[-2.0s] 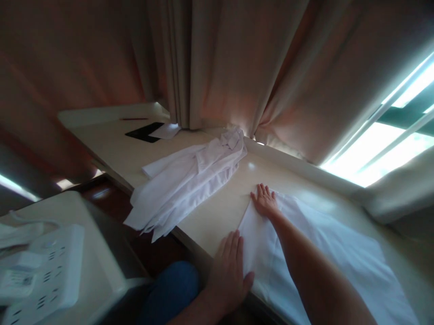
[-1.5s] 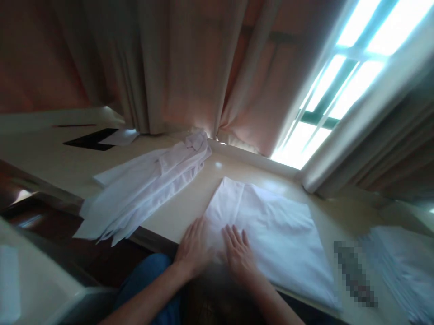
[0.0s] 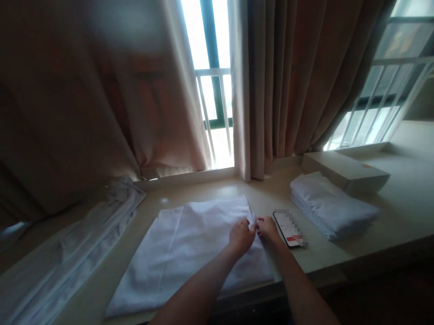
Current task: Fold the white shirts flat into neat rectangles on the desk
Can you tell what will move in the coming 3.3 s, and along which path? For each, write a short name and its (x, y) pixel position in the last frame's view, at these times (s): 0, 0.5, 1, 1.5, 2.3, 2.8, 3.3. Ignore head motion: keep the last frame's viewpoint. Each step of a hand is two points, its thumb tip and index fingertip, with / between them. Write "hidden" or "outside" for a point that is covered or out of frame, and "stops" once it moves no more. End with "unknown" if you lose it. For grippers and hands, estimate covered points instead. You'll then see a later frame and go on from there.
partly folded white shirt: (197, 247) (202, 239) (200, 240) (200, 240) (199, 245) (199, 245) (202, 243)
left hand: (253, 224)/(248, 224) (250, 215)/(248, 216) (249, 211)/(249, 214) (250, 209)/(249, 212) (271, 277)/(264, 247) (274, 284)/(270, 254) unknown
right hand: (257, 221)/(256, 220) (252, 217)/(253, 219) (248, 216)/(249, 219) (248, 213)/(248, 215) (253, 224)/(257, 227) (255, 224)/(259, 227) (252, 218)/(255, 219)

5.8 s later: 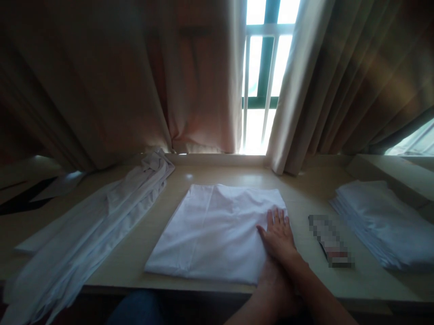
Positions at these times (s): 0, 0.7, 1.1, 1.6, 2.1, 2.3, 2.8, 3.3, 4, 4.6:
right hand: (259, 228)/(269, 212) (262, 205)/(277, 198) (262, 198)/(278, 192) (266, 193)/(277, 187) (266, 245)/(277, 228) (266, 234)/(278, 220) (267, 209)/(280, 200) (268, 197)/(280, 190) (254, 210)/(263, 195) (204, 267)/(214, 242)

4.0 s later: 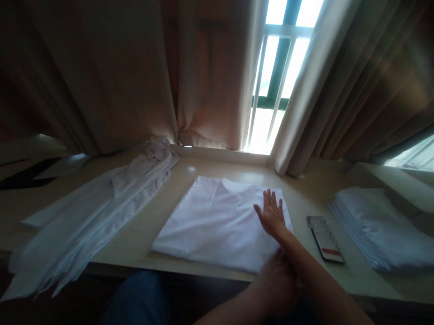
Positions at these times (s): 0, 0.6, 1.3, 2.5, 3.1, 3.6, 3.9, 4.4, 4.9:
left hand: (308, 291)/(312, 263) (203, 248)/(204, 229) (194, 240)/(185, 223) (181, 216)/(174, 211) unknown
right hand: (258, 205)/(267, 192) (208, 253)/(217, 232) (267, 261)/(273, 238) (285, 257)/(295, 238) (281, 254)/(290, 239) (282, 254)/(290, 239) (279, 253)/(290, 238) (233, 214)/(237, 203) (236, 213)/(241, 202)

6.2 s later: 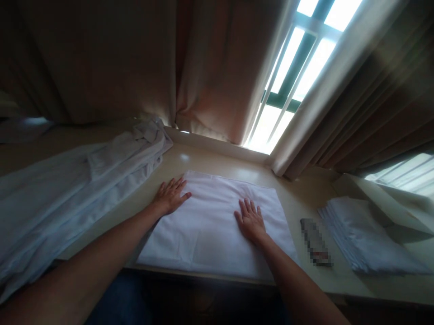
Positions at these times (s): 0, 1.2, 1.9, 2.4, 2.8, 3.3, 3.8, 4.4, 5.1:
partly folded white shirt: (222, 224) (222, 224) (222, 224) (222, 224) (231, 236) (228, 239) (231, 238) (230, 245) (239, 242)
right hand: (238, 213)/(242, 201) (261, 191)/(265, 185) (284, 282)/(294, 257) (291, 295)/(283, 263) (305, 302)/(288, 270) (307, 306)/(286, 270) (311, 312)/(290, 270) (312, 310)/(290, 276) (345, 286)/(323, 263)

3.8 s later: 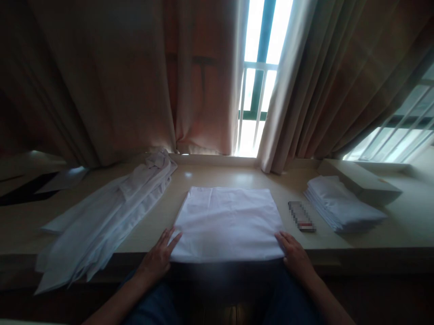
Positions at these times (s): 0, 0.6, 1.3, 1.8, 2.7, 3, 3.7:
partly folded white shirt: (229, 222) (229, 228) (230, 216) (229, 206) (231, 210) (232, 214) (229, 211)
left hand: (160, 263)/(181, 236) (160, 263)/(177, 242) (163, 222)/(173, 213) (146, 178)/(151, 171) (197, 179)/(196, 178) unknown
right hand: (293, 261)/(276, 237) (295, 260)/(278, 242) (301, 229)/(289, 220) (318, 187)/(317, 192) (272, 184)/(273, 184) (264, 182)/(264, 177) (268, 223)/(271, 213)

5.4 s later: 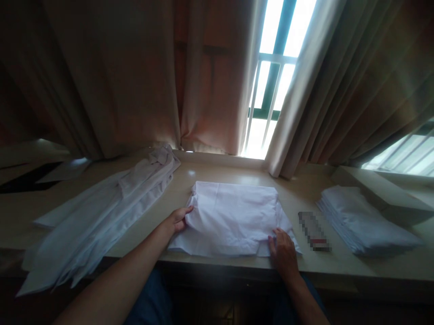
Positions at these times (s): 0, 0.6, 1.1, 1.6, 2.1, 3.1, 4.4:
partly folded white shirt: (233, 218) (237, 224) (234, 227) (234, 225) (235, 222) (237, 222) (233, 220)
left hand: (197, 208)/(198, 209) (190, 213)/(190, 216) (186, 214)/(186, 216) (187, 215)/(186, 216) (186, 215)/(187, 218) (185, 215)/(187, 219) (181, 219)/(181, 223)
right hand: (272, 239)/(273, 232) (202, 190)/(198, 188) (192, 190)/(191, 191) (194, 191)/(189, 194) (192, 190)/(195, 191) (190, 200)/(192, 202) (190, 189)/(190, 192)

